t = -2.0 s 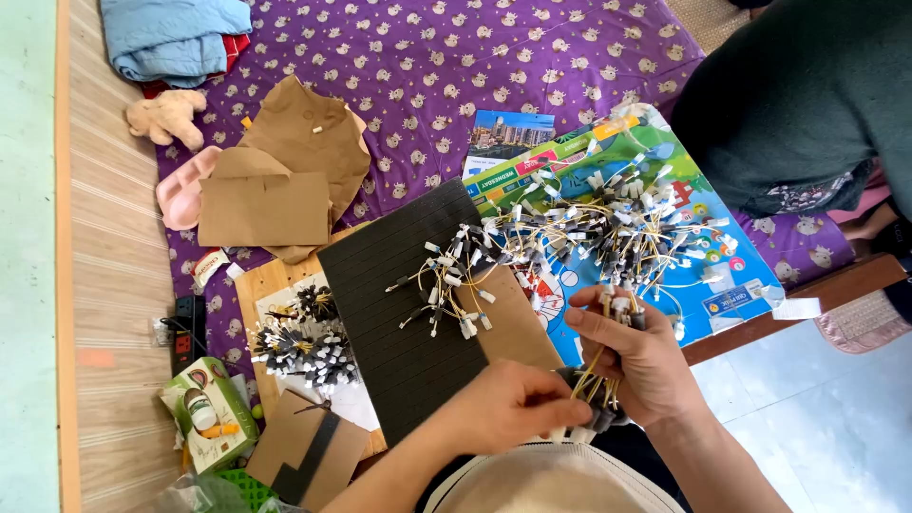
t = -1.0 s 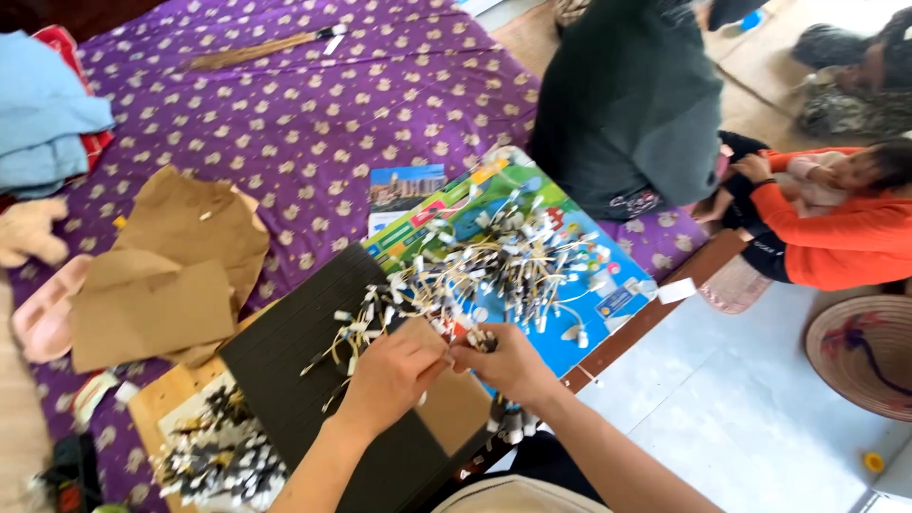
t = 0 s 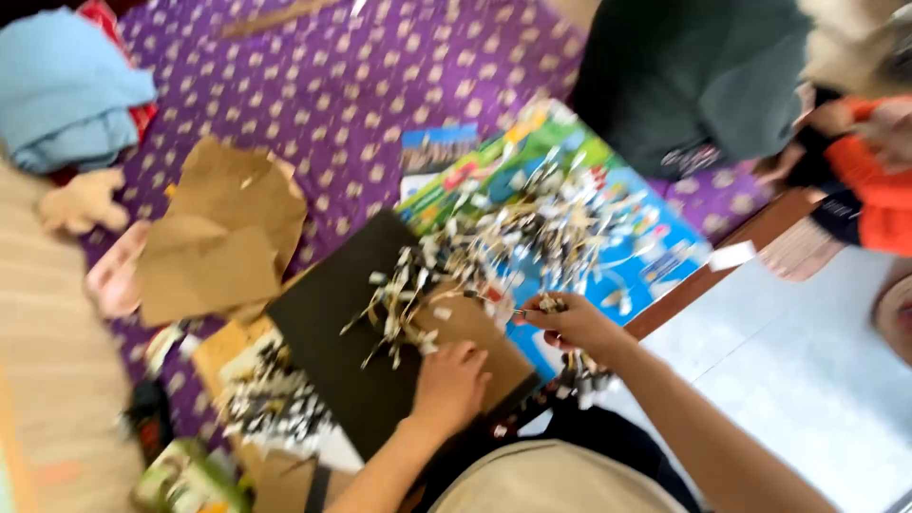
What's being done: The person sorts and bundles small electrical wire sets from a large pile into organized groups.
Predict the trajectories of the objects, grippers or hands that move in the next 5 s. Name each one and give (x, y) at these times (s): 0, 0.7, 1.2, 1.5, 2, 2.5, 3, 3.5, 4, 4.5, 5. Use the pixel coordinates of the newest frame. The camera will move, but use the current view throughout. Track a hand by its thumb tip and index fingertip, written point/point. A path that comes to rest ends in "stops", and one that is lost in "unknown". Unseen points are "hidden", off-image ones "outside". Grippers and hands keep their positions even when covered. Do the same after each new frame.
bundle of foam-wrapped yellow wires: (573, 349) (556, 363) (542, 376) (541, 377) (529, 376) (531, 376) (534, 376) (532, 395) (554, 377) (539, 386) (540, 385)
yellow wire with white connectors: (477, 302) (466, 363) (463, 299) (467, 303) (442, 307) (436, 307) (439, 314) (416, 374) (452, 344) (436, 326) (422, 335)
dark gray foam strip: hidden (517, 411) (489, 351) (490, 349) (460, 352) (464, 344) (469, 335) (453, 344) (482, 338) (481, 340) (468, 335)
left hand: (485, 377)/(484, 356) (513, 425)/(521, 431) (470, 358)/(457, 377) (477, 360)/(484, 344) (467, 347)/(472, 356) (472, 339)/(475, 350) (473, 353)/(476, 323) (440, 314)/(443, 319) (478, 360)/(484, 345) (454, 369)/(468, 356) (474, 388)/(463, 321)
right hand: (525, 314)/(525, 320) (495, 359)/(492, 341) (518, 322)/(510, 314) (512, 323)/(507, 318) (492, 326)/(486, 327) (492, 333)/(486, 336) (501, 334)/(487, 324) (486, 384)/(487, 380) (503, 348)/(515, 354) (513, 337)/(516, 348) (499, 360)/(502, 353)

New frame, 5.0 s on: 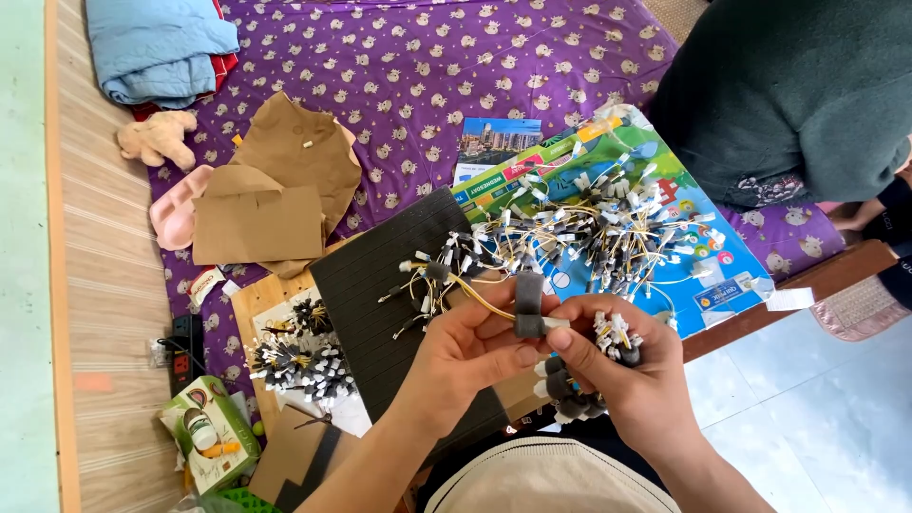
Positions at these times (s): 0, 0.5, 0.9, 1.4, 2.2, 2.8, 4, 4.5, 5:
bundle of foam-wrapped yellow wires: (596, 365) (593, 367) (583, 388) (588, 364) (572, 356) (618, 333) (511, 379) (552, 337) (494, 369)
small cluster of loose yellow wires: (439, 279) (439, 279) (439, 279) (439, 279) (439, 279) (471, 287) (526, 288) hidden hidden
yellow wire with white connectors: (482, 301) (465, 333) (459, 388) (557, 344) hidden hidden hidden hidden hidden
dark gray foam strip: (529, 306) (531, 324) (530, 344) hidden hidden hidden hidden hidden hidden
left hand: (530, 357)/(527, 292) (540, 357)/(538, 300) (543, 368)/(536, 329) (562, 375)/(534, 424) (565, 369)/(555, 383) (476, 296)/(477, 281) (441, 273)/(449, 269) (512, 278)/(529, 262) (416, 230)/(395, 201)
right hand: (556, 335)/(559, 329) (561, 319)/(556, 331) (552, 321)/(556, 367) (610, 286)/(550, 284) (528, 328)/(495, 323) (584, 297)/(568, 291) (523, 391)/(499, 373) (565, 353)/(541, 322) (514, 370)/(490, 345)

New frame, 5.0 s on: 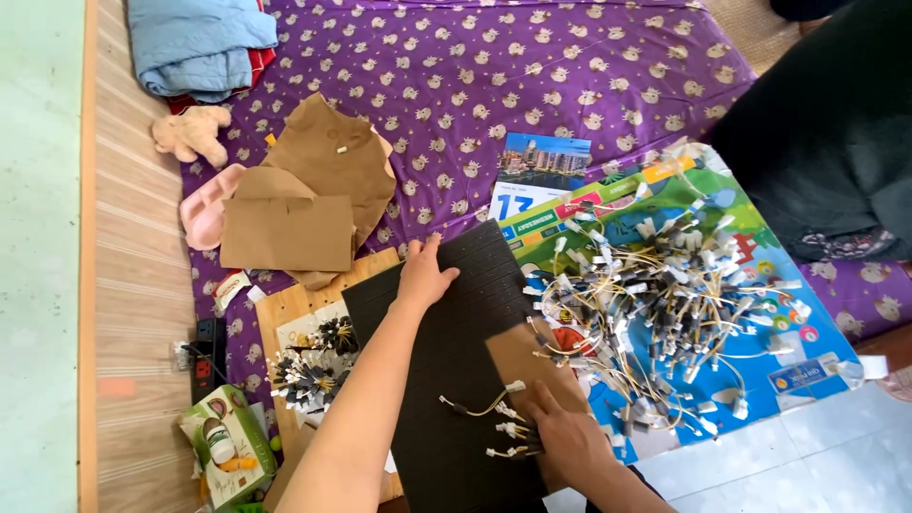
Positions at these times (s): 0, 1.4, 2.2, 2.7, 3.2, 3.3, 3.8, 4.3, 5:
bundle of foam-wrapped yellow wires: (534, 432) (546, 436) (546, 430) (519, 398) (579, 437) (583, 445) (587, 466) (580, 470) (603, 443)
black foam sheet on brown backing: (463, 368) (462, 367) (458, 379) (450, 393) stops
yellow wire with white connectors: (480, 410) (480, 410) (480, 410) (471, 421) (485, 357) (481, 368) (464, 393) (466, 393) (484, 364)
dark gray foam strip: hidden hidden (497, 267) (381, 332) (492, 432) (498, 431) (508, 423) stops
left hand: (458, 270)/(437, 235) (439, 247)/(445, 235) (486, 259)/(482, 252) (390, 349)/(405, 324) (492, 444)/(478, 423) (497, 442)/(481, 423) (509, 438)/(487, 424) (506, 419)/(476, 429) unknown
right hand: (557, 437)/(530, 404) (576, 441)/(526, 400) (573, 440)/(523, 398) (535, 400)/(514, 389) (534, 401)/(537, 438) (535, 410)/(534, 437) (537, 415)/(525, 433) (516, 443)/(504, 424) (548, 410)/(538, 397)

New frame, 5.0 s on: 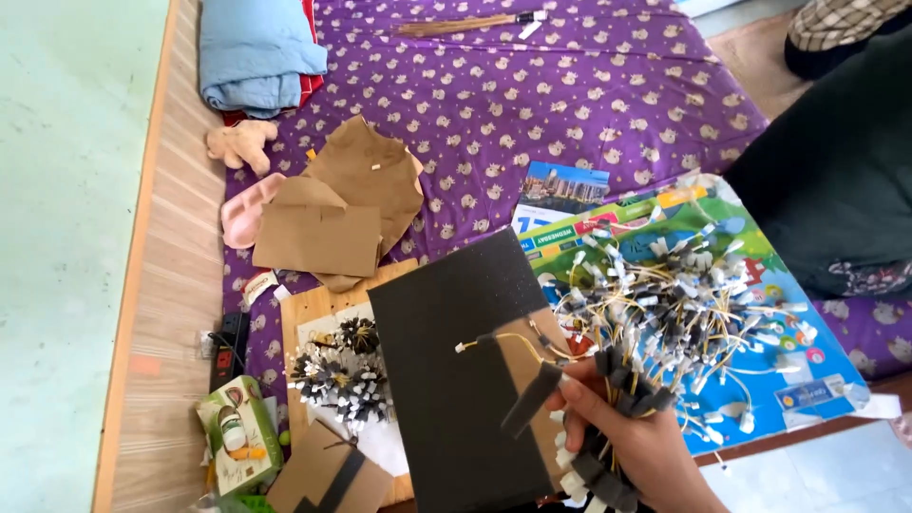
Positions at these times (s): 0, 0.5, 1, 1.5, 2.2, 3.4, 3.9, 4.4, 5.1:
bundle of foam-wrapped yellow wires: (618, 420) (626, 424) (647, 432) (637, 477) (653, 463) (636, 472) (625, 482) (650, 477) (673, 441)
yellow wire with white connectors: (513, 338) (524, 330) (526, 325) (498, 434) (509, 378) (500, 425) (482, 462) (605, 486) hidden
dark gray foam strip: (530, 400) (539, 392) (547, 397) (525, 403) (562, 433) (554, 417) (544, 455) hidden hidden
right hand: (568, 387)/(559, 378) (582, 380)/(572, 369) (585, 399)/(578, 385) (565, 460)/(561, 460) (593, 413)/(584, 411) (583, 427)/(572, 425) (566, 427)/(560, 468) (601, 453)/(591, 439) (634, 396)/(626, 394)

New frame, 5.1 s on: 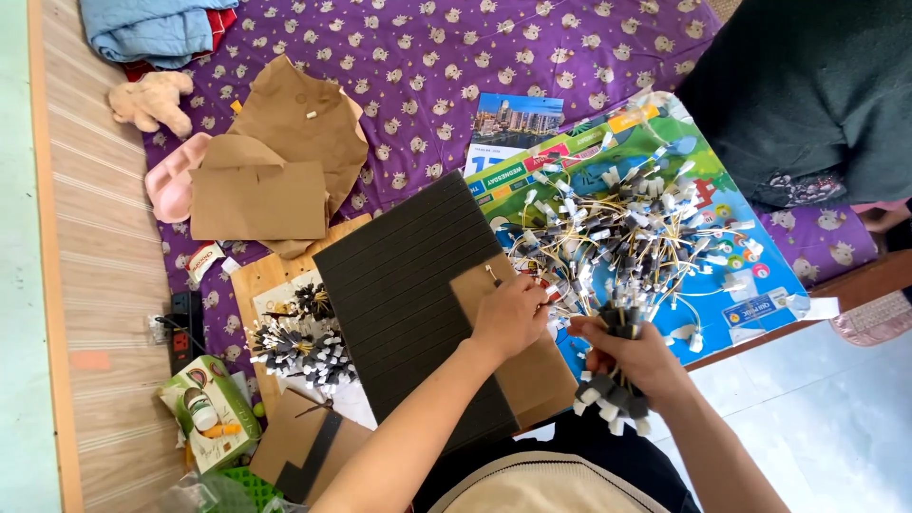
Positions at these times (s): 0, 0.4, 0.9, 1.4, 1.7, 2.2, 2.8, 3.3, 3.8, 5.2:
bundle of foam-wrapped yellow wires: (616, 362) (593, 363) (581, 347) (583, 349) (640, 353) (628, 344) (558, 386) (559, 383) (559, 383) (601, 390)
yellow wire with white connectors: (513, 285) (533, 320) (516, 314) (510, 316) (510, 334) (491, 337) (482, 378) (480, 369) (483, 366) (490, 320)
dark gray foam strip: hidden hidden hidden hidden hidden hidden hidden hidden (458, 205) (503, 378)
left hand: (545, 312)/(541, 306) (546, 316)/(547, 327) (522, 331)/(526, 330) (531, 341)/(529, 324) (521, 353)/(512, 339) (494, 338)/(504, 343) (455, 285)/(452, 261) (459, 281)/(456, 249) (435, 204)/(435, 204) (522, 353)/(485, 344)
right hand: (577, 324)/(571, 323) (547, 336)/(553, 343) (538, 303)/(547, 328) (543, 320)/(560, 344) (595, 332)/(616, 355) (597, 316)/(600, 328) (524, 367)/(538, 379) (522, 362)/(537, 376) (523, 361)/(535, 375) (541, 355)/(547, 345)

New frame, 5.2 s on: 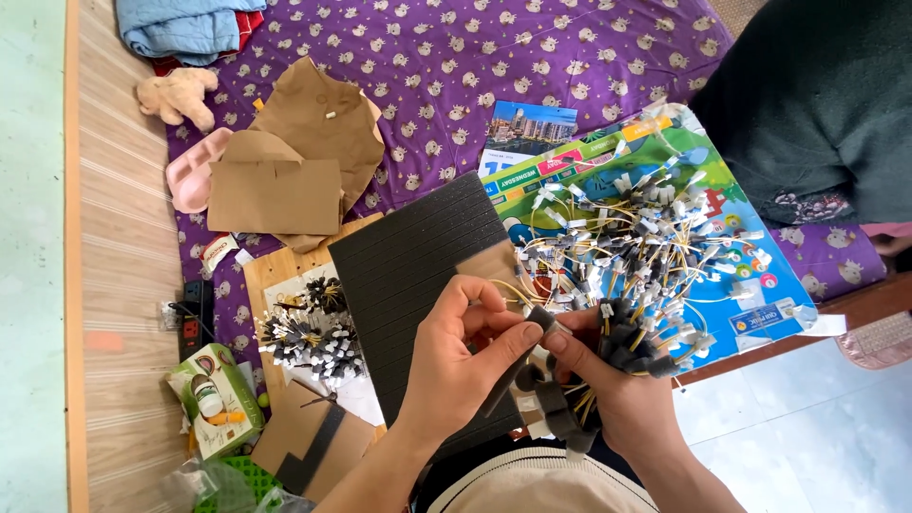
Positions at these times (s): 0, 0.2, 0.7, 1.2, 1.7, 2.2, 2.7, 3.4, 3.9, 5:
bundle of foam-wrapped yellow wires: (610, 373) (607, 371) (604, 372) (602, 401) (602, 410) (620, 385) (618, 396) (611, 394) (597, 400) (622, 365)
yellow wire with white connectors: (510, 291) (507, 290) (493, 298) (459, 360) (453, 373) (485, 300) (484, 327) (469, 326) (459, 383) hidden
dark gray foam strip: (516, 356) (513, 355) (522, 337) (496, 336) (515, 361) (534, 336) (530, 321) (527, 337) (521, 362) hidden
yellow wire with white connectors: hidden hidden hidden hidden hidden hidden hidden (517, 300) (517, 300) (529, 316)
left hand: (537, 329)/(502, 319) (536, 327)/(498, 320) (516, 337)/(520, 336) (485, 294)/(492, 269) (513, 373)/(528, 322) (525, 377)/(539, 373) (526, 375)/(530, 297) (533, 377)/(537, 316) (539, 385)/(533, 348) (540, 348)/(518, 363)
right hand: (553, 338)/(559, 330) (550, 340)/(557, 331) (552, 340)/(553, 325) (540, 389)/(537, 377) (533, 393)/(533, 386) (571, 345)/(562, 332) (558, 377)/(567, 348) (556, 349)/(550, 342) (551, 341)/(559, 389) (592, 326)/(577, 322)

